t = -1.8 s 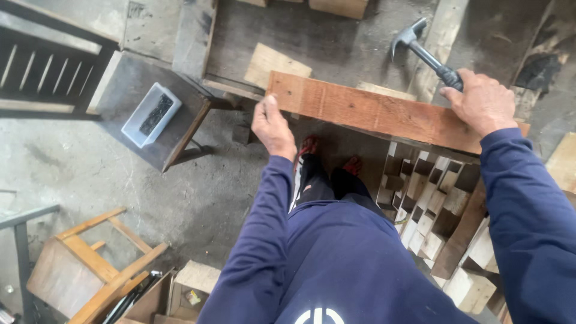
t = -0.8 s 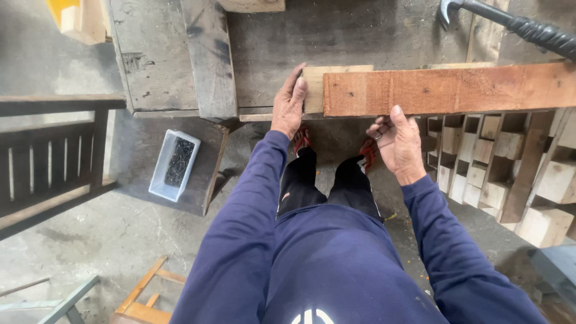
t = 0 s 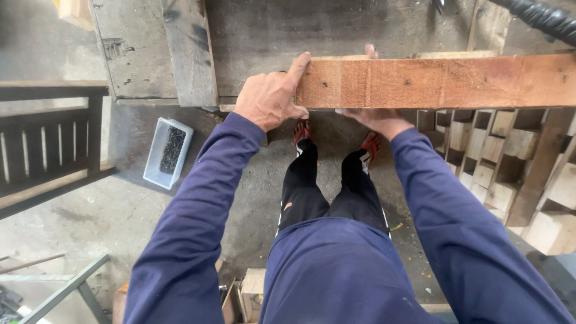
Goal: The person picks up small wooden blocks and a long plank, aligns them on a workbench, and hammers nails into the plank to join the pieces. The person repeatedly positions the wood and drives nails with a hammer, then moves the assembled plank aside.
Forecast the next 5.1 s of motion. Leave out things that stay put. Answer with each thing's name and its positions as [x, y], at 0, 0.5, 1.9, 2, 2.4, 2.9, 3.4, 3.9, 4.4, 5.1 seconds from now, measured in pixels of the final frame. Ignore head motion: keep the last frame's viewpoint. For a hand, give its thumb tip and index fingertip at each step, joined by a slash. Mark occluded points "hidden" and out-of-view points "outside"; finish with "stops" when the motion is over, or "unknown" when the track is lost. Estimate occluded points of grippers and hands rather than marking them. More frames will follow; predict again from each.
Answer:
claw hammer: [531, 11] [531, 11] [531, 11] [531, 11] [531, 11] [531, 11] [531, 11] [531, 11] outside [372, 120]
long reddish plank: [441, 83] [457, 84] [434, 84] [435, 85] [438, 84] [447, 80] [444, 81] [453, 79] [457, 79] [469, 79]
left hand: [307, 116]/[303, 49] [298, 115]/[299, 58] [301, 97]/[296, 92] [301, 99]/[296, 93] [299, 91]/[293, 89] [298, 87]/[294, 87] [300, 88]/[295, 87] [297, 87]/[290, 83] [296, 84]/[290, 88] [304, 83]/[291, 89]
right hand: [326, 102]/[361, 39] [351, 119]/[375, 98] [330, 109]/[343, 72] [329, 105]/[343, 62] [329, 105]/[335, 73] [329, 108]/[334, 69] [327, 105]/[334, 73] [341, 114]/[356, 79] [532, 7]/outside [379, 155]/[379, 161]

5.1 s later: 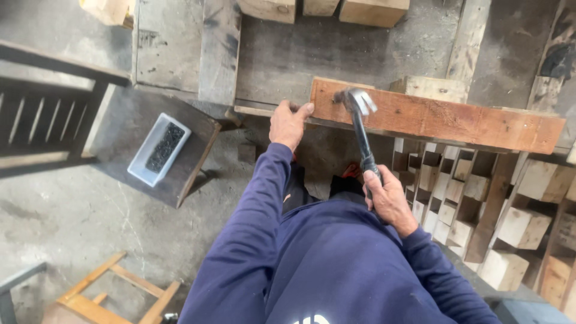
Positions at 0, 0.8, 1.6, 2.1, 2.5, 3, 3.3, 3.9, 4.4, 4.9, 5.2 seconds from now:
claw hammer: [363, 144] [345, 160] [350, 162] [353, 161] [383, 182] [385, 186] [374, 174] [394, 180] [375, 184] [395, 179] [412, 201]
bunch of nails: hidden [296, 134] [302, 129] [325, 91] hidden hidden hidden hidden hidden hidden hidden
single nail: hidden hidden hidden [340, 81] [350, 101] [360, 116] [360, 115] [361, 113] stops
left hand: [311, 104]/[297, 109] [295, 113]/[303, 111] [305, 104]/[299, 111] [344, 87]/[343, 82] [355, 107]/[354, 99] [362, 122]/[362, 114] [362, 120]/[361, 113] [360, 116]/[362, 109] [334, 71]/[335, 76] [305, 68]/[303, 72] [304, 68]/[304, 72]
right hand: [367, 173]/[366, 179] [343, 177]/[346, 184] [343, 180]/[345, 187] [344, 181]/[337, 189] [363, 203]/[360, 209] [364, 208]/[360, 212] [358, 201]/[357, 208] [377, 201]/[374, 208] [361, 197]/[360, 205] [390, 199]/[383, 199] [406, 190]/[399, 195]

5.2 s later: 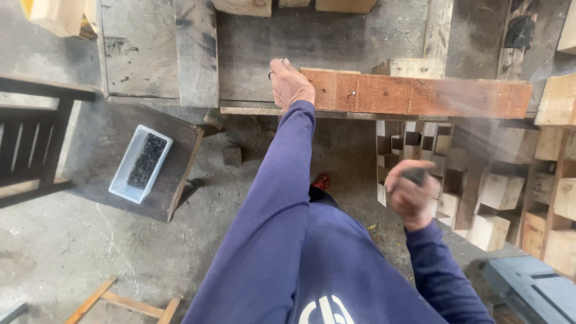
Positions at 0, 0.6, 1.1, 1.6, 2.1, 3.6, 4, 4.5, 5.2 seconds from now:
claw hammer: [419, 173] [415, 169] [554, 173] [544, 174] [387, 135] [437, 148] [369, 140] [366, 145] [362, 147]
left hand: [284, 60]/[284, 64] [285, 58]/[282, 63] [286, 56]/[285, 64] [286, 55]/[282, 59] [289, 58]/[285, 57] [307, 74]/[304, 72] [307, 76]/[304, 74] [288, 68]/[294, 68] [312, 77]/[308, 74]
right hand: [401, 167]/[394, 173] [401, 161]/[398, 163] outside/[554, 194] outside/[558, 174] [385, 163]/[382, 170] [420, 188]/[395, 174] [371, 163]/[370, 175] [366, 167]/[364, 181] [366, 171]/[366, 183]

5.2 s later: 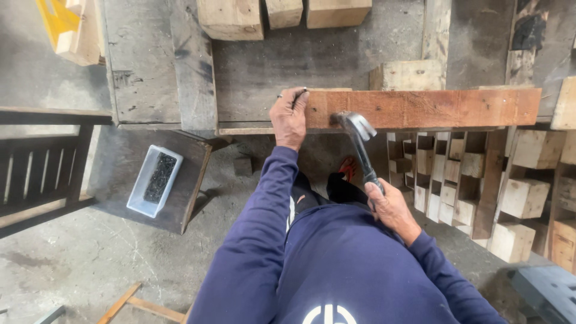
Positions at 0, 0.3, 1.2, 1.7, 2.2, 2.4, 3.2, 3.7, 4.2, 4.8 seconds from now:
claw hammer: [363, 160] [366, 154] [383, 129] [383, 126] [360, 133] [493, 100] [345, 142] [468, 149] [541, 77] [536, 105]
left hand: [306, 93]/[303, 91] [311, 96]/[310, 91] [271, 88]/[264, 85] [275, 87]/[268, 84] [273, 86]/[268, 84] [273, 87]/[271, 85] [277, 91]/[276, 91] [269, 136]/[280, 147] [342, 122]/[346, 135] [326, 116]/[331, 127]
right hand: [367, 185]/[369, 197] [367, 182]/[366, 189] [391, 162]/[385, 166] [392, 152]/[386, 161] [368, 149]/[372, 161] [458, 144]/[437, 128] [353, 170]/[355, 183] [448, 178]/[443, 182] [532, 93]/[545, 82] [496, 133]/[504, 125]

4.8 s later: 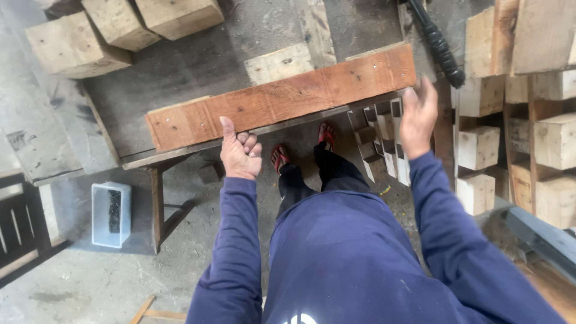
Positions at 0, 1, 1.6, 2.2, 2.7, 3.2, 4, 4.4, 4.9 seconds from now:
long reddish plank: [286, 99] [280, 79] [288, 96] [292, 91] [293, 96] [289, 99] [288, 104] [288, 103] [279, 107]
pale wooden block: [279, 65] [272, 61] [282, 118] [293, 114] [276, 81] [282, 82] [269, 86] stops
left hand: [222, 119]/[237, 127] [218, 99]/[231, 110] [232, 113]/[237, 133] [292, 122]/[267, 65] [285, 120]/[270, 77] [283, 124]/[265, 77] [236, 80]/[236, 80] [248, 80]/[253, 82] [270, 94]/[264, 77]
right hand: [405, 92]/[416, 80] [298, 115]/[295, 82] [295, 122]/[300, 88] [289, 124]/[304, 91] [287, 122]/[283, 86] [287, 120]/[293, 94] [302, 127]/[324, 118] [251, 176]/[250, 147] [220, 133]/[227, 127]

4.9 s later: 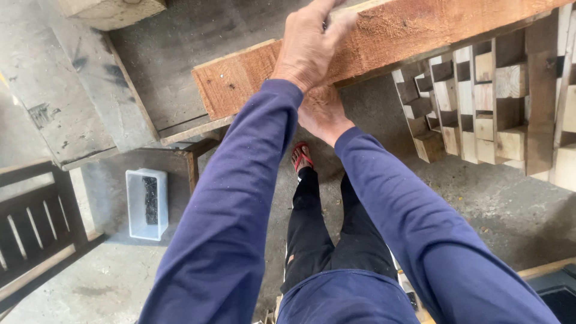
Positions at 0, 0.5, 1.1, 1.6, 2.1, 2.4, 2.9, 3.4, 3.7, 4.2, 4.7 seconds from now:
long reddish plank: [369, 41] [365, 42] [364, 42] [352, 47] [358, 45] [370, 43] [368, 40] [372, 34] stops
pale wooden block: [360, 7] [358, 10] [353, 15] [351, 16] [349, 16] [364, 10] [364, 6] [357, 5] stops
left hand: [354, 25]/[345, 3] [343, 83]/[325, 31] [341, 87]/[324, 39] [338, 82]/[325, 41] [335, 85]/[314, 33] [340, 90]/[318, 14] [336, 86]/[314, 19] stops
right hand: [279, 92]/[287, 84] [275, 96]/[287, 80] [280, 103]/[291, 90] [278, 112]/[285, 84] [277, 108]/[288, 97] [331, 134]/[338, 109] [377, 64]/[397, 40] [372, 81]/[394, 52] [364, 80]/[371, 24] [370, 78]/[367, 25] [370, 74]/[365, 29]

